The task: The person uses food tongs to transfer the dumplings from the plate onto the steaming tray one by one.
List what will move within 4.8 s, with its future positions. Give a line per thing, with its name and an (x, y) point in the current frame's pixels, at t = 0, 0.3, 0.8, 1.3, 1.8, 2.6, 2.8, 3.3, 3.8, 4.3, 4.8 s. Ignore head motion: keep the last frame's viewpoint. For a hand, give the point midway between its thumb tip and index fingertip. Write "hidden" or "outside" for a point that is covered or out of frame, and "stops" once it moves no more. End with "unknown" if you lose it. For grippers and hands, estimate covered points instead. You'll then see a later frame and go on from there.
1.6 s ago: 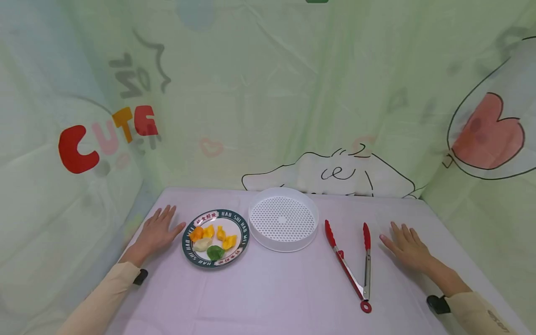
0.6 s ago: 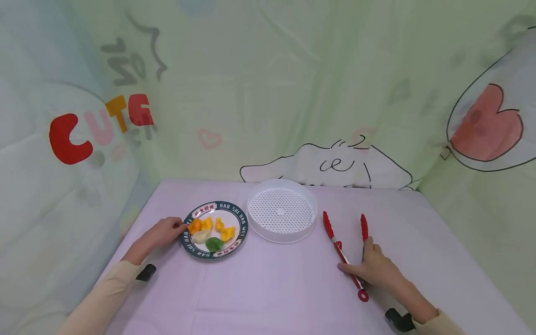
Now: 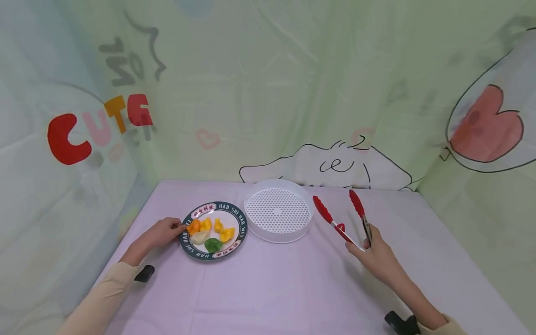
red-tipped metal tongs: (352, 229) (322, 224) (264, 240) (255, 243) (254, 241) (274, 221) (293, 215) (303, 218) (283, 221) (242, 254) (245, 250)
yellow dumpling: (227, 234) (227, 234) (227, 234) (227, 234) (227, 231) (243, 215) (264, 207) (279, 213) stops
right hand: (365, 238) (336, 233) (283, 249) (272, 251) (272, 249) (292, 231) (309, 224) (320, 229) (302, 230) (266, 263) (266, 260)

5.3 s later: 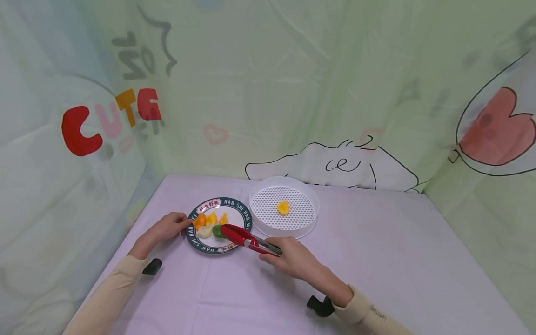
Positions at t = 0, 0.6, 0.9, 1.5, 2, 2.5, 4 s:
red-tipped metal tongs: (255, 243) (285, 217) (296, 220) (298, 222) (260, 229) (252, 230) (286, 214)
green dumpling: (218, 231) (250, 200) (267, 205) (271, 209) stops
yellow dumpling: (224, 220) (224, 220) (224, 220) (224, 220) (224, 220) (222, 218) (261, 216)
right hand: (274, 254) (303, 226) (314, 229) (317, 232) (282, 237) (270, 240) (305, 223)

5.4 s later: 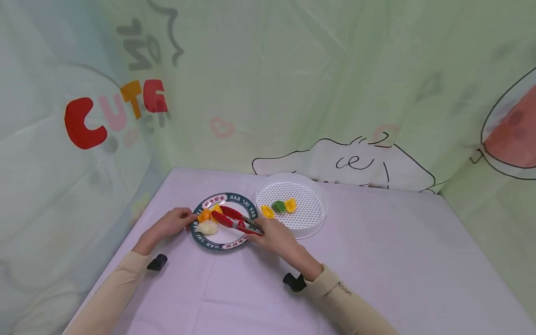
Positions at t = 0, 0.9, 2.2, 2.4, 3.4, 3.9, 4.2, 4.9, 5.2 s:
red-tipped metal tongs: (240, 222) (277, 212) (319, 204) (293, 211) (238, 235) (247, 228) (279, 205) (299, 196) (298, 197)
yellow dumpling: (216, 211) (249, 199) (300, 207) stops
white dumpling: (207, 227) (207, 227) (207, 227) (207, 227) (217, 225) (223, 217) (257, 191) (281, 189) (279, 189)
right hand: (261, 231) (298, 221) (340, 218) (314, 220) (260, 243) (270, 237) (300, 214) (319, 205) (320, 205)

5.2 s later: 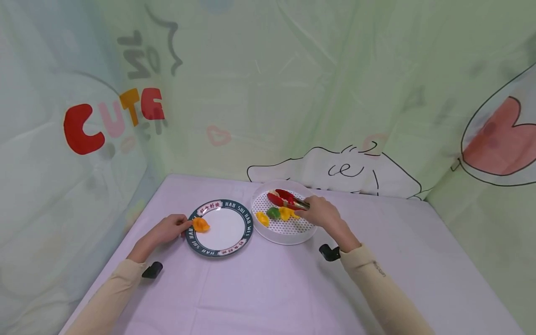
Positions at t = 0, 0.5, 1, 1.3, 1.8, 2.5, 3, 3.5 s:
red-tipped metal tongs: (291, 202) (269, 208) (232, 234) (228, 235) (229, 233) (281, 206) (283, 204) (277, 213)
orange dumpling: (200, 225) (200, 225) (200, 225) (200, 225) (203, 222) (258, 196) (263, 200) (262, 201)
right hand: (313, 210) (289, 217) (254, 242) (249, 240) (251, 238) (301, 213) (306, 213) (300, 218)

